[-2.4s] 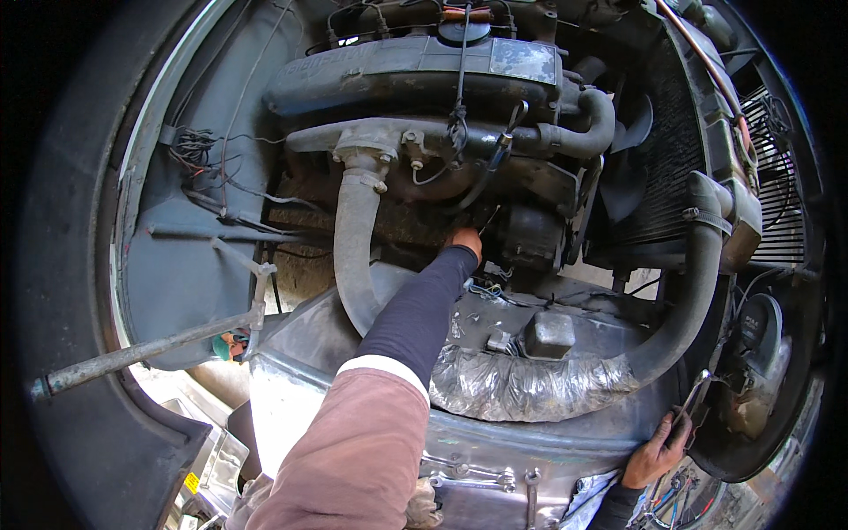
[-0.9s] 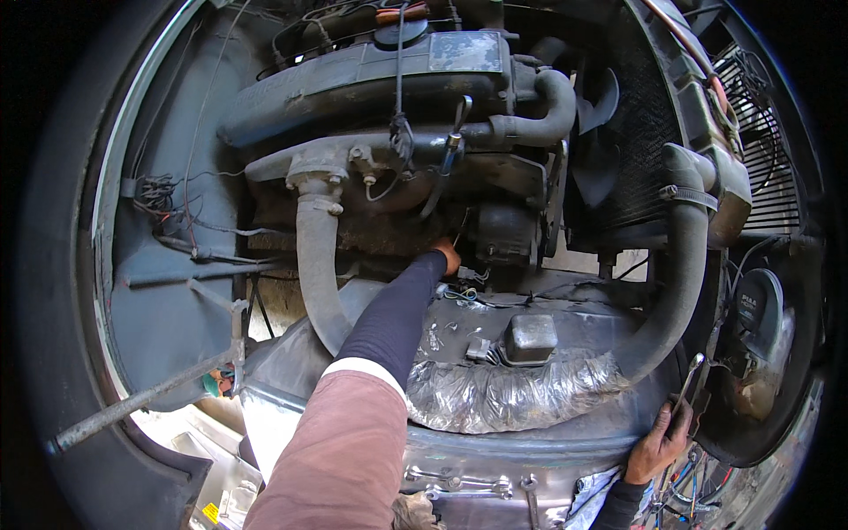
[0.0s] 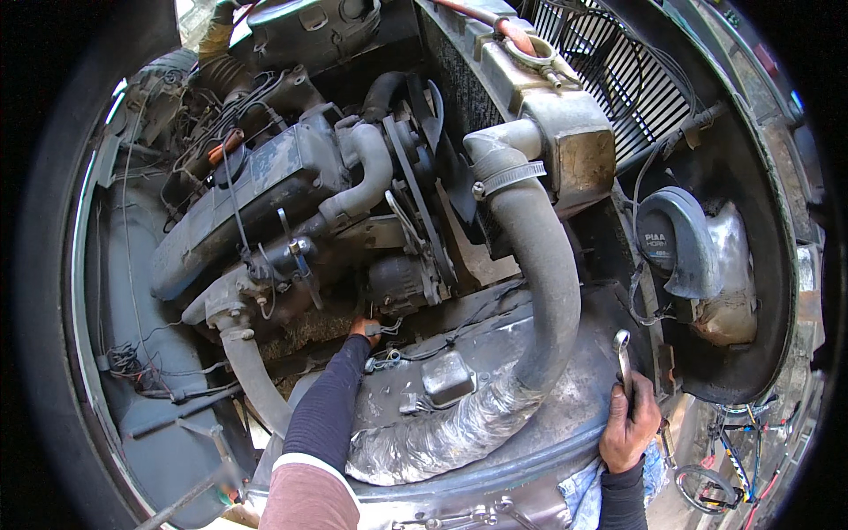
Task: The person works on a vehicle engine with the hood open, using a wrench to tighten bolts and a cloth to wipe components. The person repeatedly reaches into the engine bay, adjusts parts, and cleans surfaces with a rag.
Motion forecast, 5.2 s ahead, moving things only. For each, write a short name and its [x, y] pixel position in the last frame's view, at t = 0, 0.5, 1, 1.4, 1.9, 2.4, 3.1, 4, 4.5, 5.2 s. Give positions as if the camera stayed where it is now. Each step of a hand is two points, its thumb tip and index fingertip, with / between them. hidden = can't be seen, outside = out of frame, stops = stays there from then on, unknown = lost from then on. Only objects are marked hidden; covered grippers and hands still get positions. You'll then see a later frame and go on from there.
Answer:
silver ring wrench: [625, 370] [627, 381] [619, 354] [537, 305] [477, 249] [476, 226] [447, 209] hidden hidden hidden
slim metal wrench: [374, 314] [367, 306] [361, 297] [372, 296] [380, 304] [390, 295] [377, 319] [390, 306] [388, 307] [377, 308]
left hand: [378, 331]/[376, 331] [362, 318]/[360, 318] [371, 309]/[361, 310] [377, 312]/[371, 311] [383, 328]/[377, 317] [393, 326]/[390, 320] [385, 329]/[375, 320] [385, 320]/[381, 322] [388, 312]/[383, 319] [385, 306]/[383, 317]
right hand: [620, 388]/[626, 377] [619, 396]/[627, 383] [620, 384]/[628, 363] [573, 350]/[567, 321] [471, 284]/[474, 261] [469, 225]/[471, 228] [438, 210]/[441, 213] [450, 221]/[444, 214] [444, 197]/[437, 205] [452, 194]/[439, 206]

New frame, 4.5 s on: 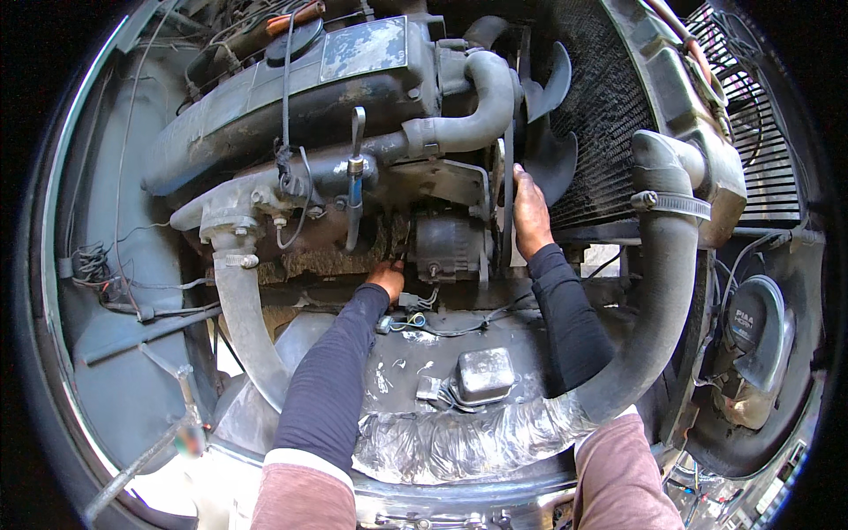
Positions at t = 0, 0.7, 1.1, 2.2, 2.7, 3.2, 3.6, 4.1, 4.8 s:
slim metal wrench: [399, 258] [389, 257] [395, 247] [410, 239] [409, 242] [411, 245] [410, 247] hidden hidden
left hand: [399, 265]/[390, 269] [400, 258]/[392, 269] [395, 256]/[385, 267] [404, 271]/[400, 265] [405, 279]/[402, 269] [414, 276]/[403, 268] [407, 278]/[401, 274] [386, 271]/[383, 268] [396, 255]/[386, 261]
right hand: [519, 165]/[502, 169] [526, 164]/[502, 171] [523, 163]/[499, 174] [532, 167]/[509, 173] [537, 168]/[515, 172] [529, 169]/[512, 176] [528, 167]/[508, 180] [522, 169]/[506, 178] [521, 169]/[507, 175]

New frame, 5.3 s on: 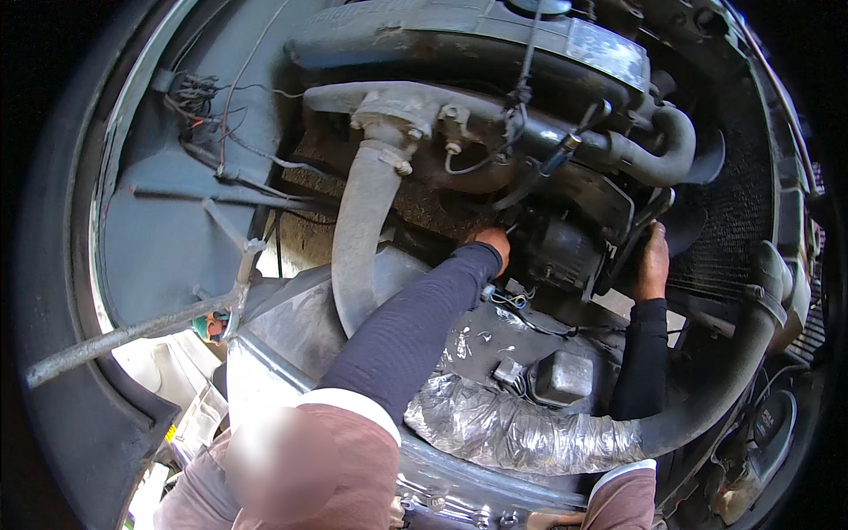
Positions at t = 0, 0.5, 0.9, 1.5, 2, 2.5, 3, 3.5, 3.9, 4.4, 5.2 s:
slim metal wrench: [510, 231] [503, 231] [496, 230] [487, 231] [493, 230] [511, 230] [509, 228] [506, 225] [504, 223] [515, 226] [516, 233]
left hand: [496, 253]/[491, 246] [505, 261]/[503, 248] [506, 270]/[500, 248] [498, 243]/[482, 243] [490, 257]/[482, 248] [492, 264]/[491, 254] [515, 268]/[513, 261] [533, 249]/[525, 249] [496, 252]/[493, 243] stops
right hand: [655, 220]/[635, 218] [662, 222]/[640, 216] [654, 219]/[632, 220] [646, 218]/[625, 226] [645, 219]/[627, 225] [649, 221]/[628, 227] [646, 236]/[635, 224] [655, 221]/[648, 213] stops

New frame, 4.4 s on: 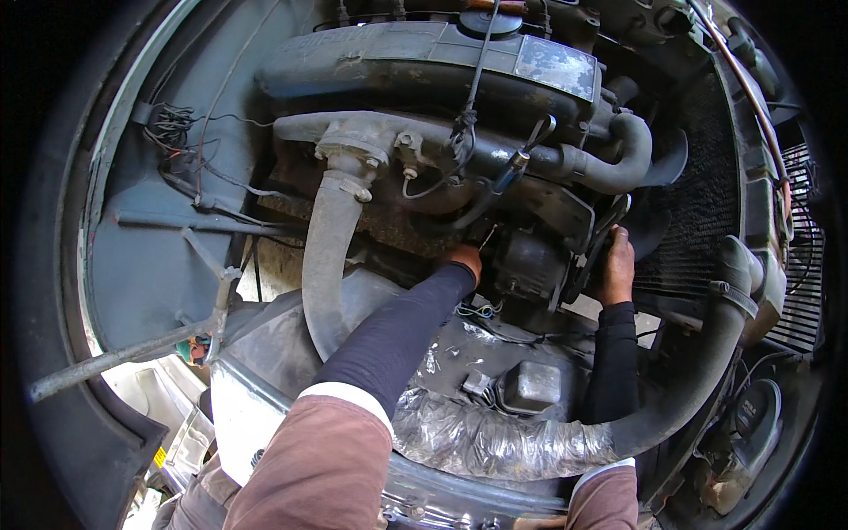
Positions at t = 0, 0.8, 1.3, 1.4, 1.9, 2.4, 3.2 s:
left hand: [470, 273]/[467, 264] [469, 270]/[466, 262] [472, 250]/[467, 248] [473, 249]/[465, 246] [475, 247]/[464, 243] [483, 231]/[467, 241] [474, 242]/[463, 248]

